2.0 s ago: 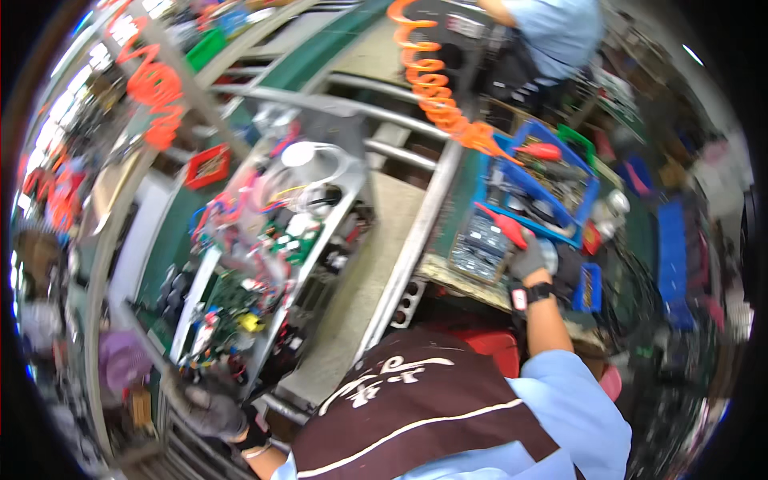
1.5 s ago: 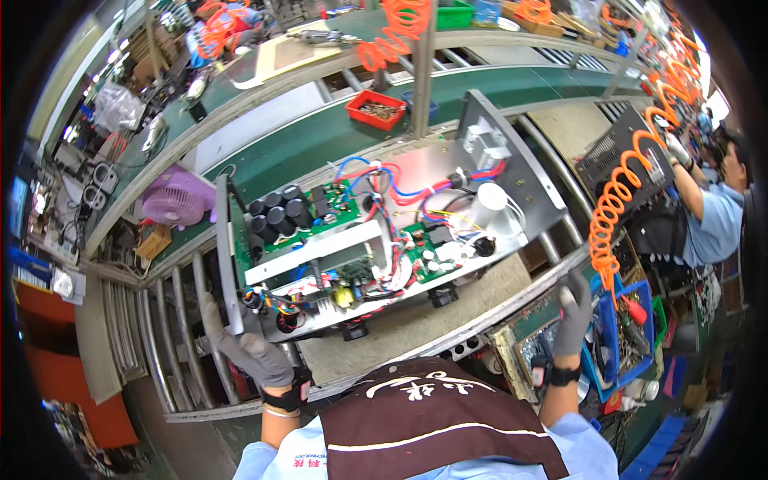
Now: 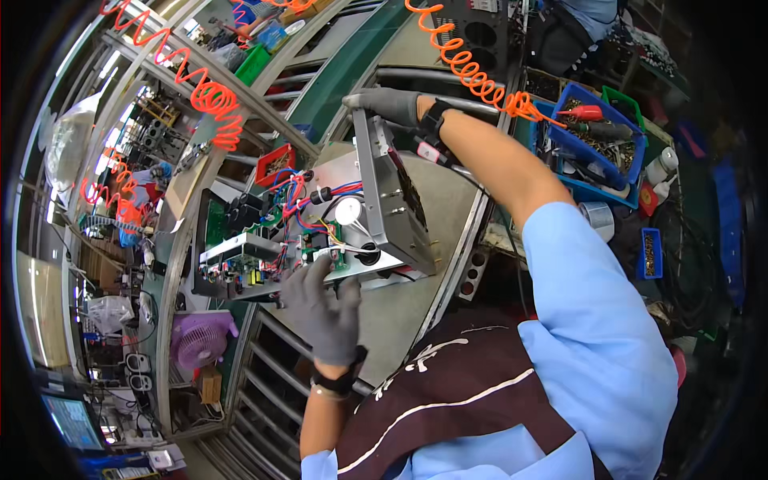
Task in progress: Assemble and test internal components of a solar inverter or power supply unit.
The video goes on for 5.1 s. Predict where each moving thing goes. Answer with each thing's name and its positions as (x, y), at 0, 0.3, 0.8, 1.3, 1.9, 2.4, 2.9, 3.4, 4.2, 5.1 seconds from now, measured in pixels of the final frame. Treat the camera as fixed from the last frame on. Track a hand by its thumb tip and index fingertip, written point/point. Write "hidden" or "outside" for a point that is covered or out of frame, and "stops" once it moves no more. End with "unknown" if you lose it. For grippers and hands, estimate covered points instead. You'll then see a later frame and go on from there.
grey open inverter chassis: (318, 222) (322, 229) (318, 255) (318, 245) (312, 242) (292, 249) stops
long strip of barcode labels: hidden hidden (133, 212) (133, 212) (133, 212) (133, 212) (142, 206) (126, 233) (122, 225) (127, 227)
left hand: (354, 279)/(323, 254) (402, 241)/(360, 228) (381, 310)/(367, 299) (385, 301)/(372, 288) (428, 294)/(400, 264) (175, 248)/(168, 241) (170, 225)/(175, 220) (161, 253)/(169, 247) (154, 254)/(160, 257) (177, 265)/(177, 257)
right hand: (353, 99)/(354, 113) (353, 116)/(357, 121) (411, 186)/(409, 173) (408, 265)/(413, 258) (433, 266)/(437, 269) (340, 186)/(453, 174) (169, 206)/(164, 202) (172, 252)/(166, 246) (166, 253)/(161, 253) (381, 137)/(363, 135)

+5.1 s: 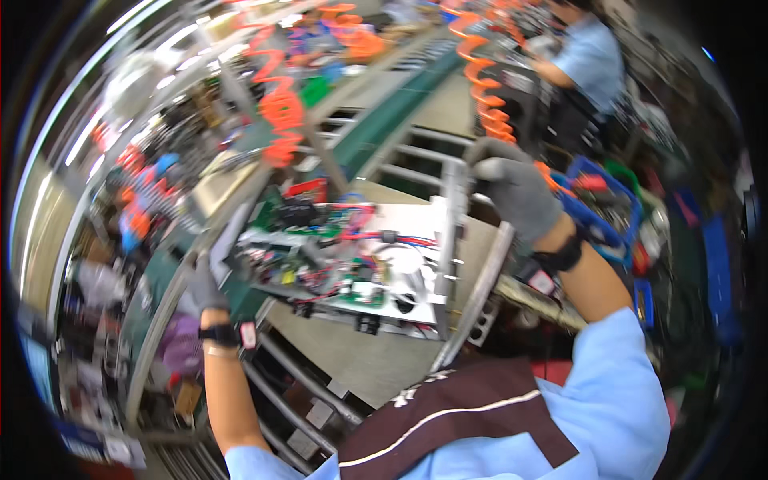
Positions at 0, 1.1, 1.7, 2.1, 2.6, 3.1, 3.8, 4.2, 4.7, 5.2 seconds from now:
grey open inverter chassis: (348, 258) (404, 239) (398, 240) (397, 244) (358, 271) (375, 266) stops
small barcode sticker: (470, 180) (477, 229) (476, 231) (452, 284) stops
roll of silver labels: (600, 283) (600, 283) (600, 283) (600, 283) (600, 283) (600, 283) (589, 301) (593, 294) stops
left hand: (218, 244)/(218, 236) (457, 279)/(439, 244) (452, 278)/(434, 245) (446, 286)/(430, 261) (401, 326)/(383, 305) (531, 332)/(523, 301) (583, 294)/(588, 295) (583, 279)/(585, 282) (582, 278)/(583, 284) (583, 267)/(585, 280)
right hand: (487, 170)/(473, 165) (457, 236)/(461, 215) (454, 236)/(458, 218) (466, 183)/(470, 174) (446, 219)/(447, 198) (607, 282)/(612, 274) (603, 295)/(604, 285) (605, 285)/(607, 277) (604, 288)/(605, 281) (641, 259)/(640, 257)

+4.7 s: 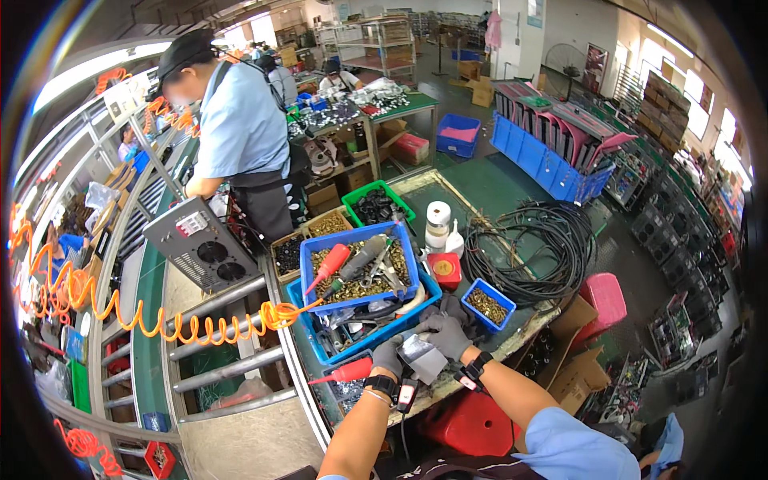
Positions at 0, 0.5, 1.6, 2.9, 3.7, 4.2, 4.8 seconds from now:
grey open inverter chassis: (300, 475) (300, 475) (300, 475) outside outside outside outside
silver specification label: hidden (413, 328) outside outside outside outside outside
right hand: (421, 339)/(417, 331) (428, 310)/(425, 307) outside outside outside outside outside

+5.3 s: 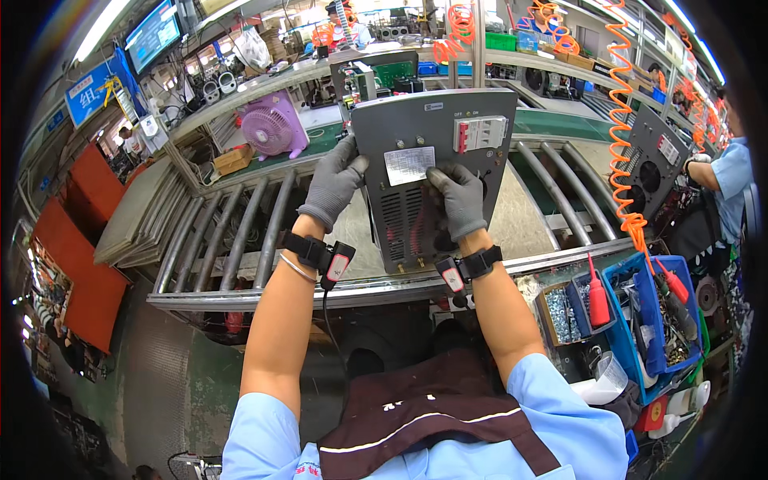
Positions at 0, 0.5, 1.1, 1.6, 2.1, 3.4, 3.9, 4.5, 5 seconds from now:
grey open inverter chassis: (426, 150) (427, 149) (425, 149) (426, 148) (422, 147) (389, 159) (387, 171) (396, 164) (396, 164)
silver specification label: (409, 164) (408, 161) (406, 170) (408, 162) (359, 167) stops
left hand: (367, 159)/(362, 135) (367, 155)/(360, 131) (368, 156)/(362, 133) (368, 155)/(362, 133) (376, 171)/(358, 133) (327, 178)/(313, 145) (319, 177)/(309, 149) (259, 209)/(264, 193) (303, 169)/(284, 152)
right hand: (430, 172)/(429, 170) (428, 169)/(428, 167) (433, 178)/(431, 173) (430, 171)/(429, 168) (450, 186)/(460, 166) (470, 149)/(467, 147) (486, 216)/(481, 208) (602, 370)/(611, 346) outside

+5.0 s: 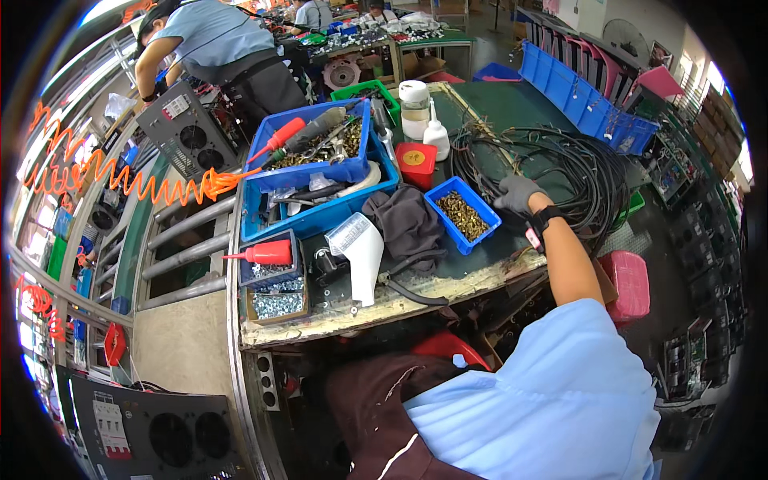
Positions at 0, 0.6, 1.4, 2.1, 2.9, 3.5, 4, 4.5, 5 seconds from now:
black power cable: (510, 202) (512, 46) outside outside outside (233, 462) (249, 467) (237, 478) (186, 464)
pneumatic screwdriver: (314, 128) (314, 128) (314, 128) (314, 128) (314, 128) (314, 128) (314, 128) (333, 116) (221, 96)
left hand: outside outside (248, 476)/(228, 466) outside/(284, 456) outside (226, 461)/(234, 446) (236, 462)/(248, 456) (232, 478)/(239, 465) (180, 469)/(186, 458)
right hand: (496, 205)/(505, 195) (513, 61)/(524, 53) unknown

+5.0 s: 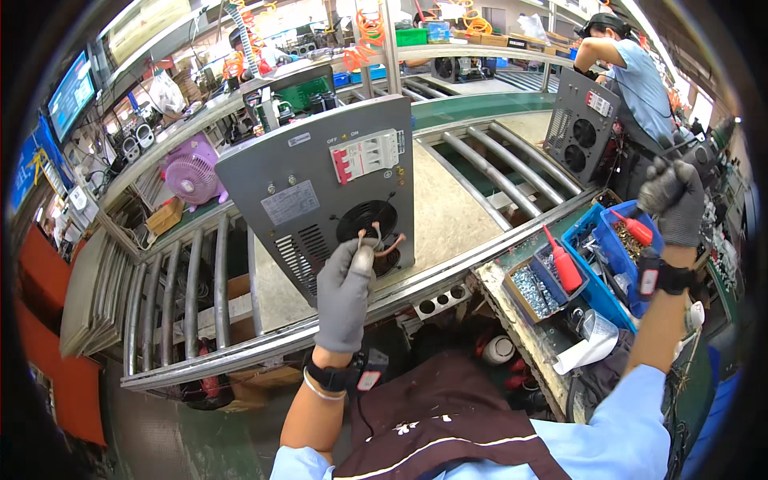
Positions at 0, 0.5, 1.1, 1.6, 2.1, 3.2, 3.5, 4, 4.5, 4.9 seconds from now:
black power cable: (370, 254) (344, 202) (351, 189) (354, 185) (360, 187) (352, 163) (340, 175) (314, 183) (296, 192) (301, 191)
pneumatic screwdriver: (672, 186) (538, 167) (531, 178) (527, 184) (516, 192) (508, 182) (502, 191) (480, 216) (458, 225) (461, 220)
left hand: (363, 248)/(374, 252) (349, 200)/(343, 200) (358, 188)/(349, 187) (360, 185)/(352, 183) (371, 185)/(360, 180) (359, 170)/(349, 161) (343, 180)/(336, 178) (318, 187)/(310, 179) (304, 197)/(297, 186) (309, 195)/(303, 188)
right hand: (673, 165)/(661, 148) (534, 159)/(542, 126) (532, 172)/(532, 144) (540, 179)/(539, 151) (531, 188)/(543, 156) (519, 177)/(534, 136) (507, 188)/(529, 147) (478, 212)/(500, 178) (459, 227)/(483, 176) (465, 223)/(485, 186)

